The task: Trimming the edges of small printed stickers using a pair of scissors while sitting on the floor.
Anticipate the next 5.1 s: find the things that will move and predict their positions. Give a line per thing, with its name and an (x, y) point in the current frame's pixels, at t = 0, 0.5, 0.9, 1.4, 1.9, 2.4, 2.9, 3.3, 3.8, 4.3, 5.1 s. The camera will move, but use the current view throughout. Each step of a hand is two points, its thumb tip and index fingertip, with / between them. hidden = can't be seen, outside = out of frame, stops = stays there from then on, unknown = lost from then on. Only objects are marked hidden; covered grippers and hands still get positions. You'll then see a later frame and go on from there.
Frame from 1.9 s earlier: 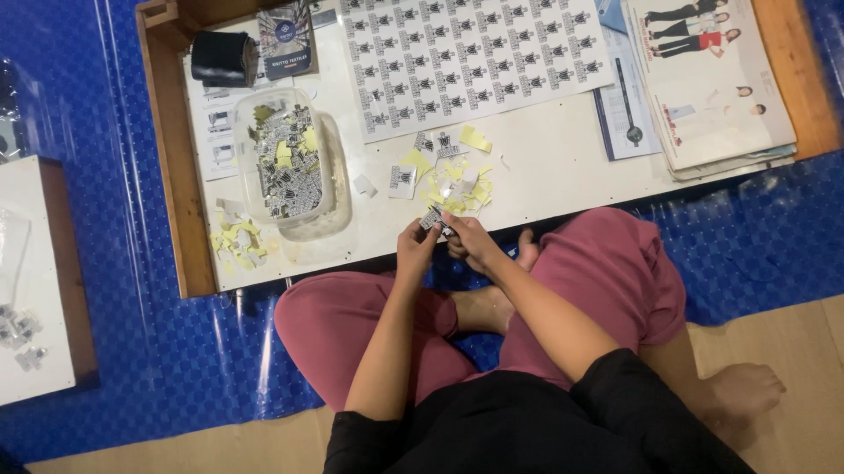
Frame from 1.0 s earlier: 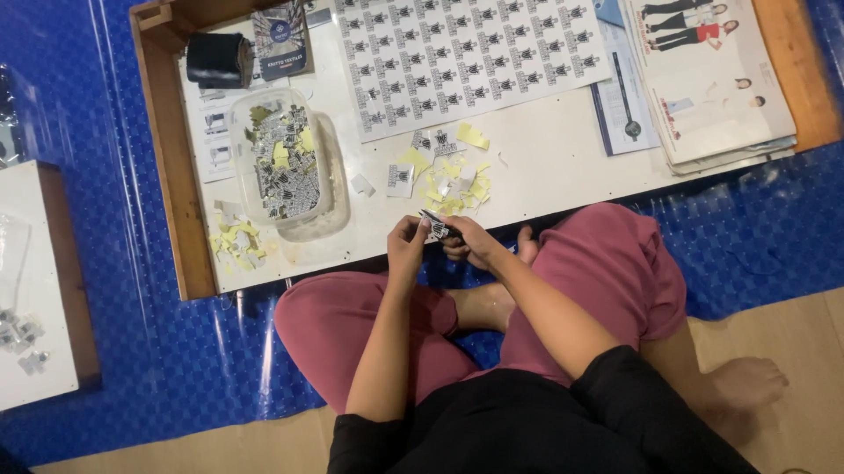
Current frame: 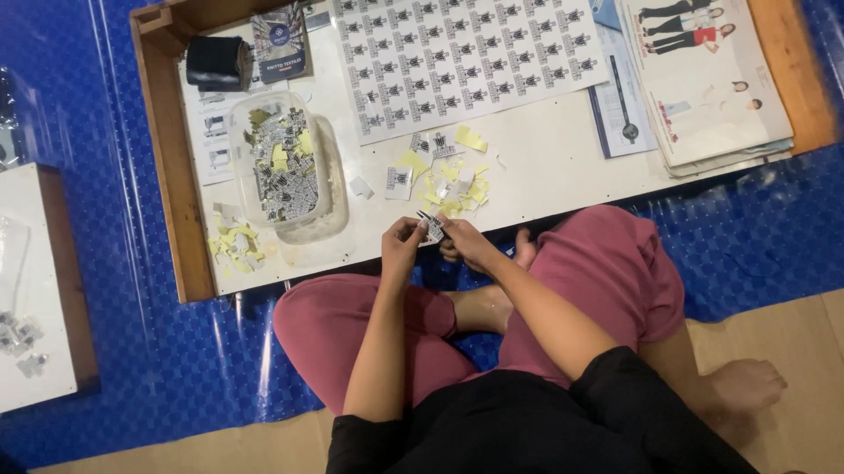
small black scissors: (437, 224) (436, 223) (435, 222) (449, 211) (442, 215) (447, 212) (439, 220) stops
left hand: (427, 223)/(426, 226) (427, 223)/(427, 225) (429, 223)/(429, 226) (425, 221)/(424, 223) (413, 214)/(418, 221) (413, 212)/(421, 218) (425, 218)/(425, 226) (435, 221)/(433, 225) (428, 218)/(430, 227) (435, 221)/(435, 229) (427, 217)/(429, 224)
right hand: (440, 214)/(439, 236) (440, 214)/(439, 238) (439, 212)/(436, 236) (459, 198)/(447, 223) (431, 223)/(434, 225) (433, 220)/(437, 221) (444, 211)/(441, 229) (443, 211)/(439, 230) (442, 209)/(436, 233) (446, 209)/(440, 234) (442, 214)/(434, 230)

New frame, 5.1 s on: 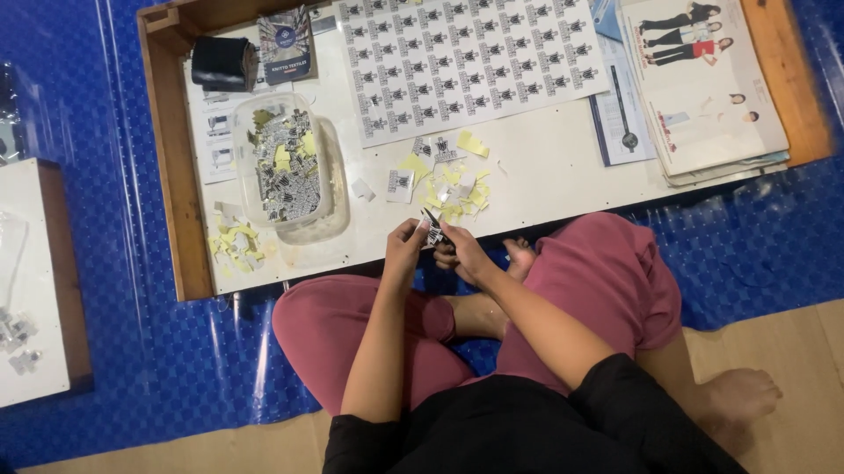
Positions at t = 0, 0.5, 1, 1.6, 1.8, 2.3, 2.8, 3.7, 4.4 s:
small black scissors: (437, 225) (437, 224) (435, 224) (434, 228) (434, 224) (434, 224) (432, 227) (434, 222) (450, 207)
right hand: (443, 221)/(435, 236) (443, 222)/(433, 237) (442, 221)/(436, 237) (441, 222)/(439, 238) (441, 221)/(435, 235) (442, 221)/(431, 233) (440, 224)/(440, 240) (439, 218)/(430, 233) (455, 199)/(444, 215)

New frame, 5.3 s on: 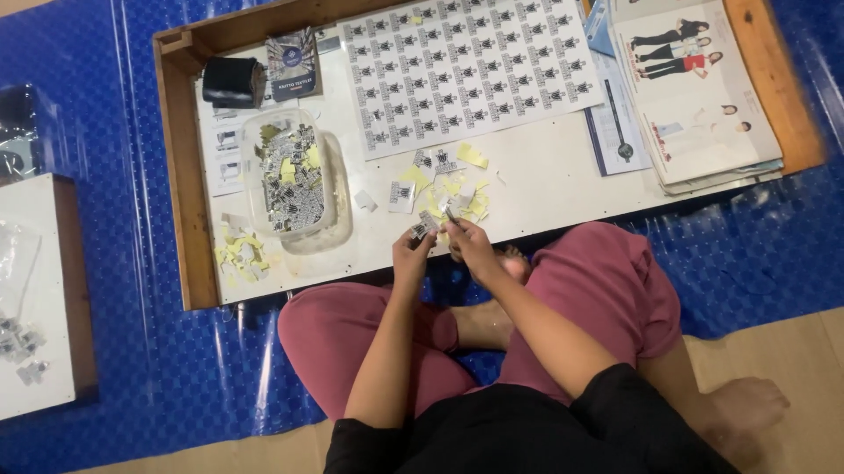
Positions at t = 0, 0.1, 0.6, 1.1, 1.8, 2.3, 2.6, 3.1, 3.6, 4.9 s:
small black scissors: (451, 220) (449, 232) (440, 232) stops
right hand: (449, 221)/(443, 231) (453, 217)/(443, 242) (446, 224)/(442, 248) stops

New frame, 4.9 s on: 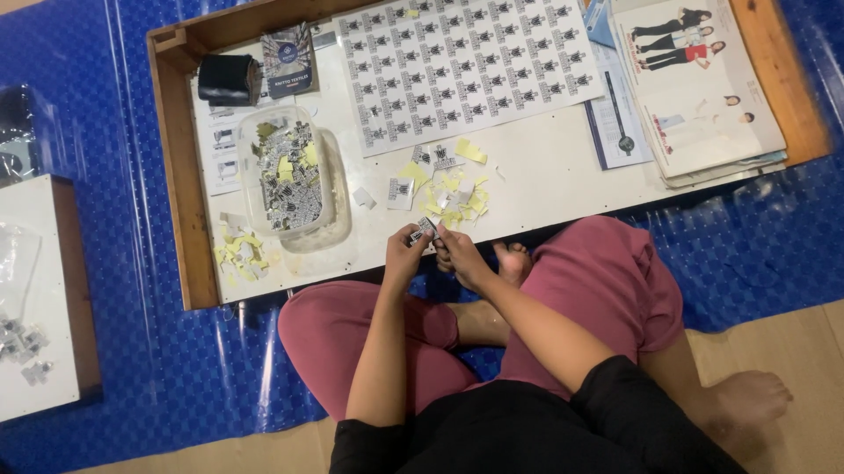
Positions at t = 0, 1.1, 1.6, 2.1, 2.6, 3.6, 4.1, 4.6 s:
small black scissors: (435, 230) (432, 229) (431, 231) (431, 230) (431, 229) (477, 196) (447, 208) (465, 193)
small printed sticker: (423, 234) (428, 237) (427, 240) (427, 241) (429, 240) (430, 236) (437, 230) (443, 218)
left hand: (433, 232)/(430, 237) (425, 230)/(424, 231) (426, 230)/(425, 231) (427, 231)/(426, 233) (428, 232)/(427, 234) (428, 228)/(424, 229) (438, 229)/(431, 229) (429, 216)/(425, 210)
right hand: (440, 223)/(442, 245) (439, 222)/(442, 243) (436, 223)/(440, 244) (436, 221)/(441, 243) (435, 221)/(442, 244) (477, 194)/(481, 188) (437, 216)/(438, 222) (450, 200)/(454, 201)

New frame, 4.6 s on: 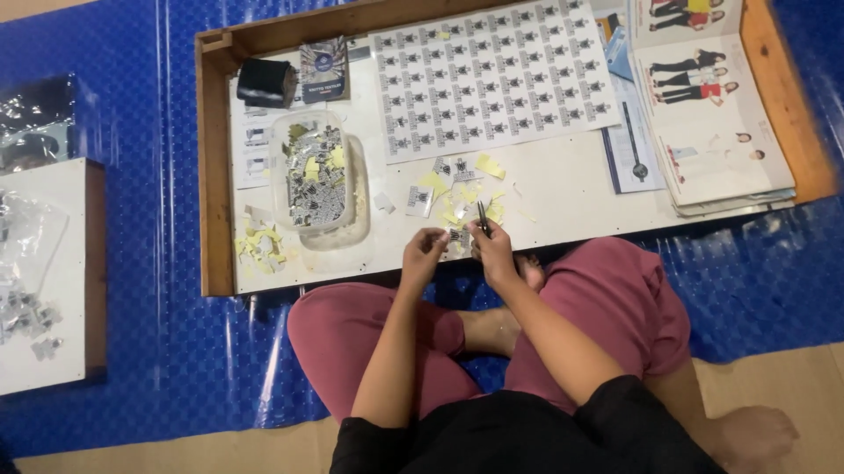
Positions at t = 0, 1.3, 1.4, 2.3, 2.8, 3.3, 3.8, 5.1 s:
small black scissors: (484, 220) (331, 201) (329, 194) (443, 172) (338, 185) (476, 201) (521, 216) (485, 222)
small printed sticker: (460, 242) (328, 215) (323, 211) hidden hidden hidden hidden hidden
square printed sticker: (419, 201) (419, 201) (419, 201) (419, 201) (419, 201) (419, 201) (419, 201) (465, 221)
left hand: (448, 238)/(444, 233) (302, 229)/(305, 231) (303, 227)/(305, 227) (390, 219)/(388, 211) (358, 214)/(338, 206) (380, 217)/(361, 203) (435, 216)/(417, 203) (462, 233)/(463, 235)
right hand: (469, 225)/(472, 227) (326, 208)/(337, 212) (323, 204)/(332, 200) (435, 177)/(438, 180) (335, 197)/(343, 193) (472, 212)/(467, 215) (511, 222)/(507, 217) (469, 227)/(473, 227)

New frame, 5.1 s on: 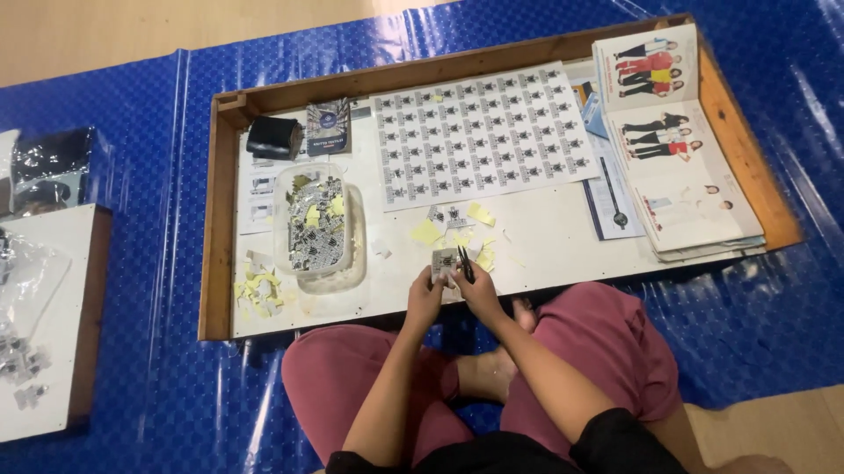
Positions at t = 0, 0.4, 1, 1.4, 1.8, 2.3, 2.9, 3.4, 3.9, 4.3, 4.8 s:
small black scissors: (466, 265) (474, 256) (468, 260) (474, 262) (461, 298) (453, 293) (454, 288) stops
square printed sticker: (446, 262) (446, 265) (434, 269) (436, 270) (425, 265) (429, 269) (439, 274) stops
left hand: (444, 275)/(445, 277) (446, 281)/(444, 278) (440, 277)/(435, 278) (442, 277)/(437, 277) (432, 270)/(426, 271) (436, 274)/(434, 280) (447, 280)/(444, 285) (447, 280)/(444, 288) stops
right hand: (450, 269)/(454, 270) (459, 259)/(461, 267) (451, 266)/(456, 269) (463, 269)/(461, 275) (462, 286)/(458, 302) (456, 280)/(449, 301) (457, 281)/(453, 305) (460, 278)/(457, 302) stops

